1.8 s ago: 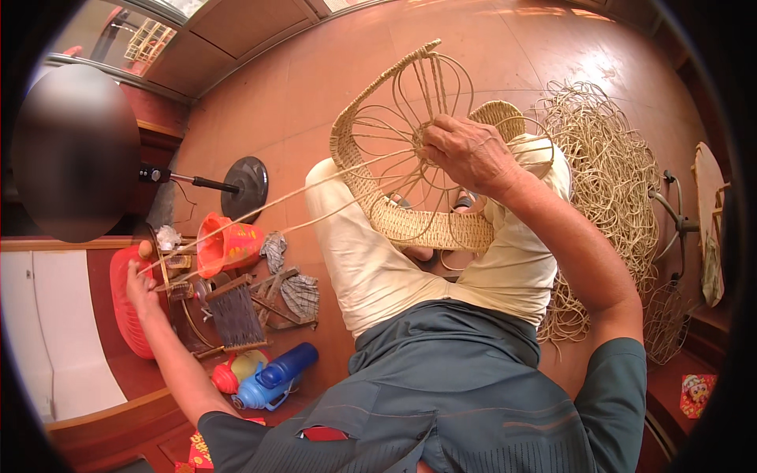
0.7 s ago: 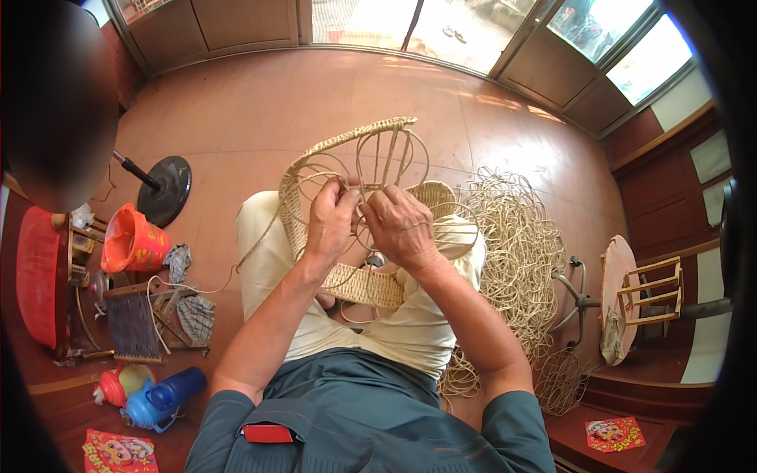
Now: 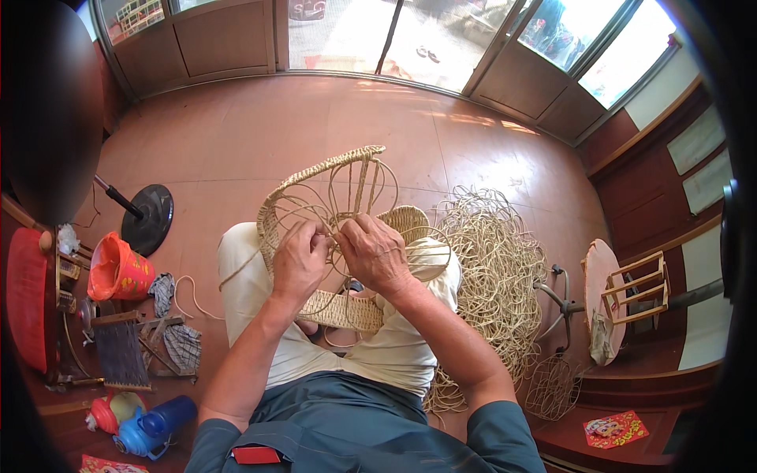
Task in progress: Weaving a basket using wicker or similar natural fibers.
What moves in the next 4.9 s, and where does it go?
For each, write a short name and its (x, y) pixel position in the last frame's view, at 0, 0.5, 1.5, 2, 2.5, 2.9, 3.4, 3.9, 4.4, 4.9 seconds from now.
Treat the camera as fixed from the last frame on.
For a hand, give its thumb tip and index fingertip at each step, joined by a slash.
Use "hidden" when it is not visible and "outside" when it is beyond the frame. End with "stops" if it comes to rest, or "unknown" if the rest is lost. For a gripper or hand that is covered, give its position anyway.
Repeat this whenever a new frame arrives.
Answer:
partly woven wire-frame basket: (343, 239) (343, 236) (340, 234) (363, 199) (349, 234) (346, 250) (342, 248) (343, 245) (342, 244) (336, 249)
long wicker weaving strand: (254, 254) (260, 263) (321, 275) (193, 187) (167, 248) (257, 244) (251, 247) (252, 247) stops
left hand: (327, 238)/(321, 236) (343, 249)/(335, 247) (312, 296)/(310, 304) (24, 218)/(30, 202) (72, 184)/(72, 173) (327, 258)/(334, 242) (335, 244)/(339, 229) (350, 244)/(336, 236) (351, 242)/(340, 235) (336, 255)/(337, 247)
right hand: (342, 235)/(350, 236) (339, 239)/(345, 232) (346, 246)/(340, 236) (362, 194)/(367, 188) (346, 224)/(347, 223) (352, 245)/(356, 244) (351, 241)/(354, 237) (350, 245)/(351, 236) stops

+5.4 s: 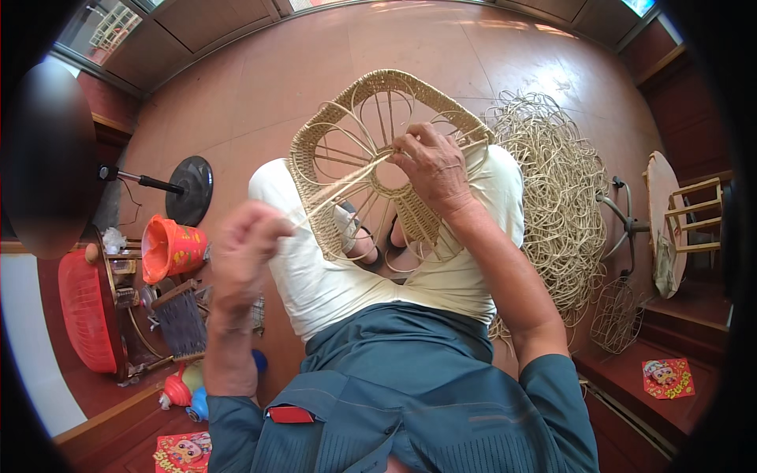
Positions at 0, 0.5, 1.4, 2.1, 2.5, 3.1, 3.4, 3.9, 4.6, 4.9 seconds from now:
long wicker weaving strand: (337, 193) (171, 140) (331, 131) (273, 170) (202, 166) (280, 187) (280, 191) (389, 109) stops
right hand: (396, 159)/(399, 147) (391, 147)/(397, 144) (413, 162)/(401, 148) (395, 157)/(399, 150) (389, 156)/(393, 153) (393, 161)/(397, 158) (395, 161)/(399, 157) (395, 166)/(408, 148) (428, 141)/(431, 130) (453, 99)/(457, 90)

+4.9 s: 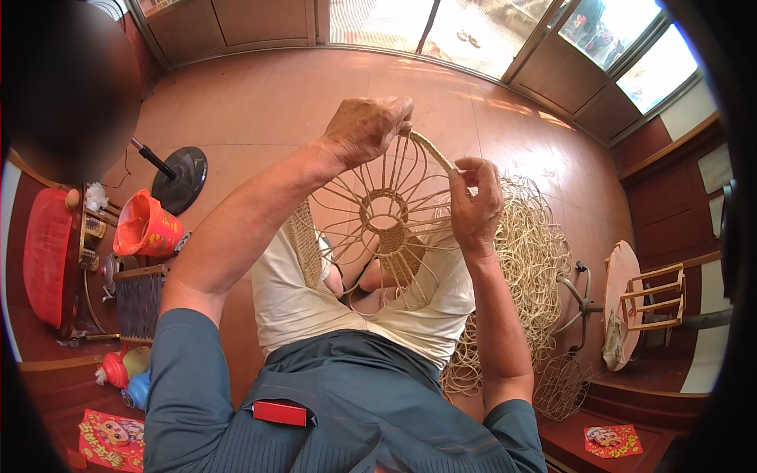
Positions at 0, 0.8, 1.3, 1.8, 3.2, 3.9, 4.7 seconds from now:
long wicker weaving strand: (400, 163) (398, 167) (399, 172) (417, 184) (273, 191) (278, 185) (282, 180)
left hand: (409, 125)/(399, 121) (402, 137)/(391, 128) (401, 144)/(391, 137) (406, 169)/(398, 161) (395, 183)/(411, 164) (393, 208)/(439, 182) (399, 205)/(460, 187)
right hand: (453, 172)/(459, 166) (414, 156)/(428, 145) (410, 158)/(426, 153) (418, 204)/(431, 201) (426, 221)/(433, 211) stops

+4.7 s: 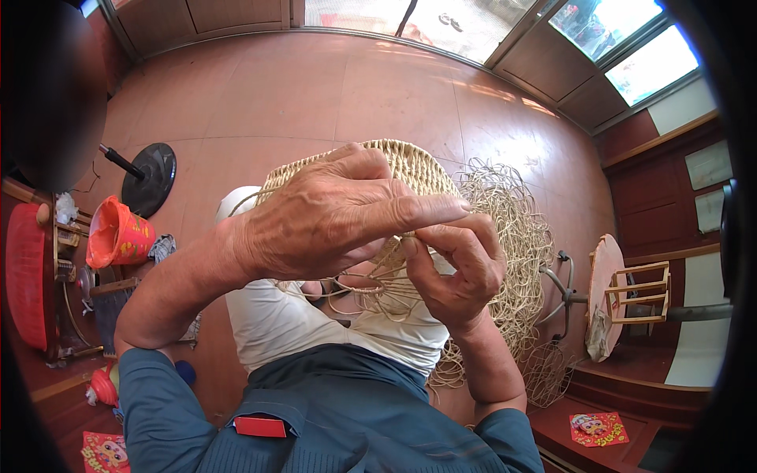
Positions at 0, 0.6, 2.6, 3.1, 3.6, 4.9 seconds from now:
partly woven wire-frame basket: (369, 222) (367, 224) (380, 224) (376, 220) (346, 224) (344, 218)
long wicker weaving strand: (245, 201) (261, 192) (408, 219) (400, 213) (311, 181) (301, 156)
left hand: (381, 224)/(455, 210) (374, 229)/(458, 217) (394, 216)/(407, 207) (384, 202)/(399, 198) (385, 235)/(396, 215) (387, 195)/(397, 180)
right hand: (406, 239)/(418, 230) (408, 241)/(429, 237) (401, 236)/(427, 223) (404, 228)/(414, 207) (416, 208)/(419, 190) (411, 181)/(411, 169)

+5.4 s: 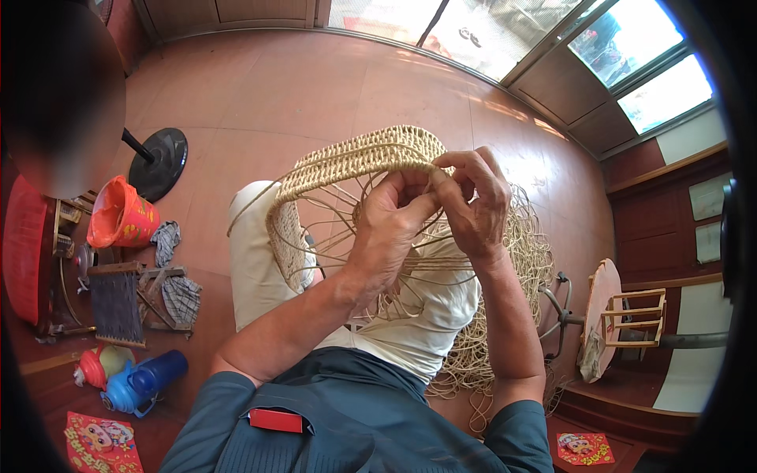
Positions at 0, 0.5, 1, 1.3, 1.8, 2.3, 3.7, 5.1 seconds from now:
long wicker weaving strand: (337, 151) (345, 148) (349, 141) (408, 187) (409, 179) (401, 182) (396, 199) (387, 259)
left hand: (435, 186)/(443, 179) (425, 214)/(414, 193) (422, 184)/(408, 183) (389, 196)/(394, 189) (377, 219)/(388, 206) (368, 232)/(379, 218) (372, 261)/(374, 259) (370, 285)/(365, 293)
right hand: (437, 174)/(439, 164) (432, 175)/(438, 166) (429, 160)/(434, 158) (426, 155)/(429, 155) (431, 145)/(432, 147) (427, 140)/(427, 140) (420, 198)/(425, 181) (390, 220)/(397, 212)

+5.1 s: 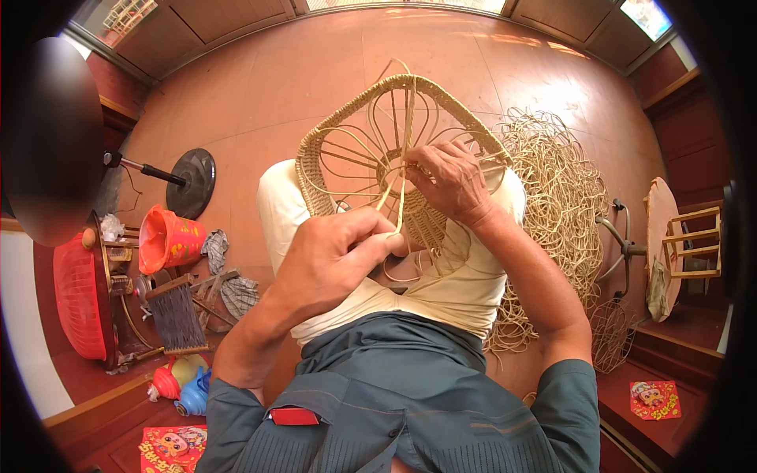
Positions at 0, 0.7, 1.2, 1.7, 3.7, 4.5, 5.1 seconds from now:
long wicker weaving strand: (401, 207) (332, 196) (248, 249) (120, 433) hidden (400, 245) (287, 170)
left hand: (387, 238)/(388, 248) (253, 260)/(252, 260) (61, 367)/(96, 363) unknown

